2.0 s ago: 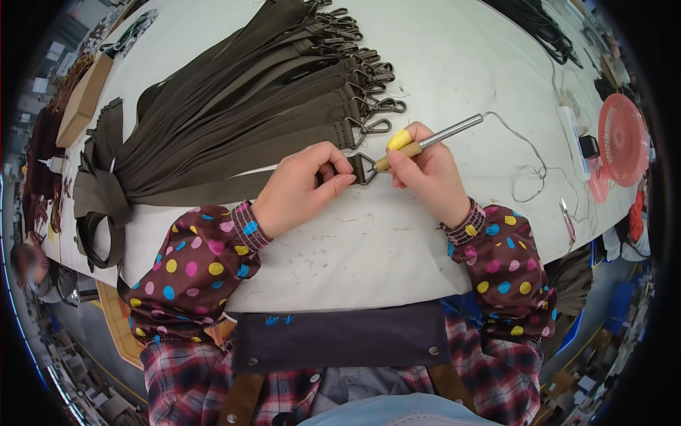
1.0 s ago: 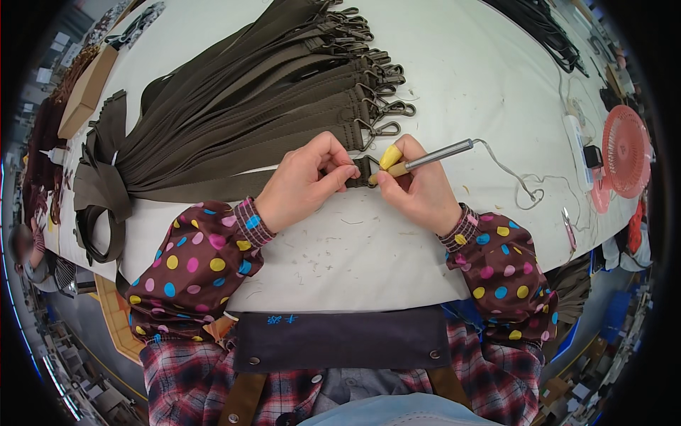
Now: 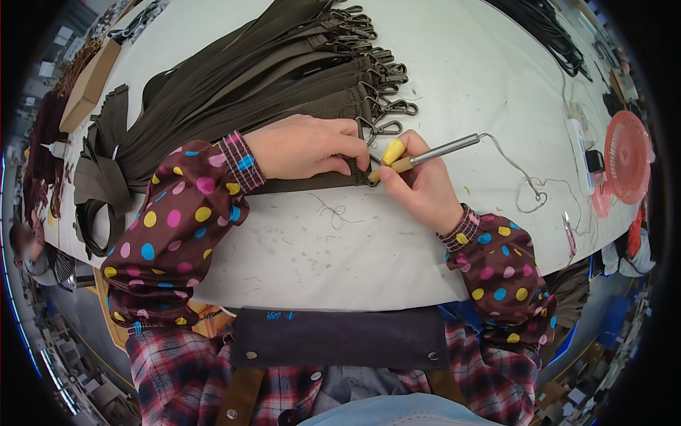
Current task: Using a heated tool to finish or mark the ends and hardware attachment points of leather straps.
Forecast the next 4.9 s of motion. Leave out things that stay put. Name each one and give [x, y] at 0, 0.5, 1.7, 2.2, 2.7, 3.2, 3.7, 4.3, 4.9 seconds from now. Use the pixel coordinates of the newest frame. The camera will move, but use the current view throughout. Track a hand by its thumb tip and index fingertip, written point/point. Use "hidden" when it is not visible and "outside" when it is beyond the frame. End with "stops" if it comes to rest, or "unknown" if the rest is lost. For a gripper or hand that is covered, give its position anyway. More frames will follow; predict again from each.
olive strap with metal snap hook: [277, 185] [279, 182] [277, 184] [290, 189] [321, 190] [324, 190] [236, 182] [231, 180] [223, 183]

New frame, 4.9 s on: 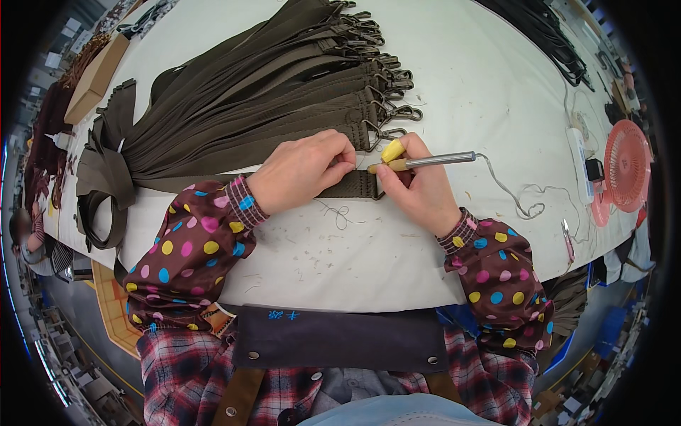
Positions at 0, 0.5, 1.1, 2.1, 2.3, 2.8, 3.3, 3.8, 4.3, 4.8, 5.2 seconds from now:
corded heated pen tool: [424, 162] [448, 173] [426, 171] [423, 172] [430, 168] [427, 169] [425, 170] [430, 170] [431, 172] [424, 172] [422, 172]
olive strap with metal snap hook: [229, 180] [248, 178] [243, 174] [243, 173] [335, 179] [338, 183] [337, 183] [339, 186] [335, 191] [327, 197] [326, 196]
left hand: [346, 172]/[341, 163] [336, 182]/[332, 167] [348, 177]/[339, 174] [347, 172]/[339, 168] [349, 169]/[353, 157] [358, 176]/[360, 169] [357, 175]/[358, 166] [362, 173]/[358, 165] stops
right hand: [377, 170]/[392, 160] [396, 171]/[411, 160] [380, 182]/[391, 170] [378, 184]/[389, 170] [384, 179]/[396, 168] [382, 181]/[394, 170] [381, 182]/[394, 171] [382, 182]/[396, 171] [383, 181]/[396, 170] [378, 180]/[392, 171] [378, 179]/[391, 170]

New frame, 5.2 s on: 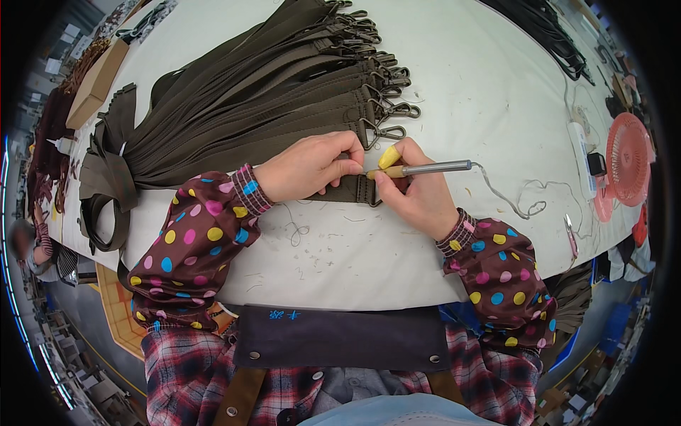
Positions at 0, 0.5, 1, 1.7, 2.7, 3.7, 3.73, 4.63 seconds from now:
corded heated pen tool: [420, 169] [434, 165] [427, 169] [425, 169] [409, 192] [442, 161] [442, 160] [422, 169]
olive strap with metal snap hook: [325, 196] [243, 181] [334, 196] [333, 196] [332, 195] [290, 245] stops
olive strap with metal snap hook: [260, 151] [260, 151] [260, 151] [260, 151] [260, 151] [252, 176] stops
left hand: [359, 167]/[351, 166] [364, 183]/[357, 170] [362, 174]/[352, 169] [362, 175]/[352, 170] [348, 172]/[351, 160] [356, 193]/[351, 176] [356, 193]/[350, 178] [349, 182]/[341, 175]
right hand: [376, 177]/[389, 168] [385, 172]/[400, 164] [382, 177]/[396, 169] [380, 178]/[395, 169] [387, 183]/[383, 162] [396, 160]/[393, 161] [395, 161]/[393, 162] [376, 180]/[388, 171]

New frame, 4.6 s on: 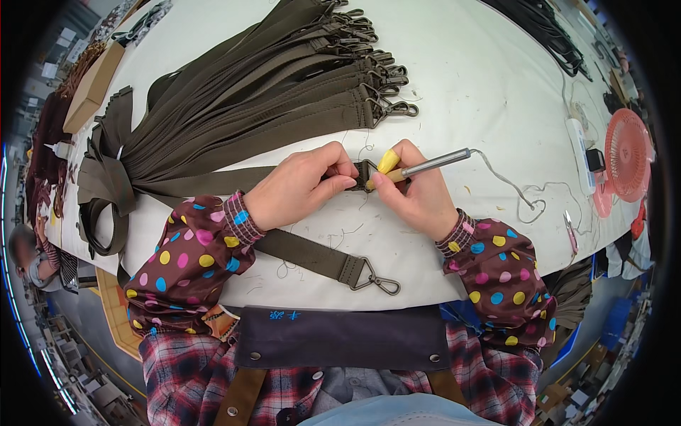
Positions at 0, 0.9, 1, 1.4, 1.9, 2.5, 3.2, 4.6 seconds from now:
corded heated pen tool: [420, 167] [432, 160] [426, 160] [422, 164] [416, 168] [414, 169] [420, 160] [418, 155]
olive strap with metal snap hook: [245, 178] [330, 178] [322, 185] [280, 186] [278, 186] [278, 185] [294, 187] [237, 176]
left hand: [347, 182]/[339, 175] [325, 190]/[335, 175] [337, 182]/[349, 169] [346, 181]/[354, 172] [353, 178]/[355, 172] [355, 178]/[354, 171] [352, 158]/[346, 150] [341, 168]/[336, 160]
right hand: [375, 179]/[387, 170] [383, 165]/[395, 162] [381, 167]/[393, 162] [375, 176]/[387, 169] [370, 179]/[383, 172] [369, 181]/[383, 171] [375, 162]/[391, 158] [370, 159]/[384, 156]

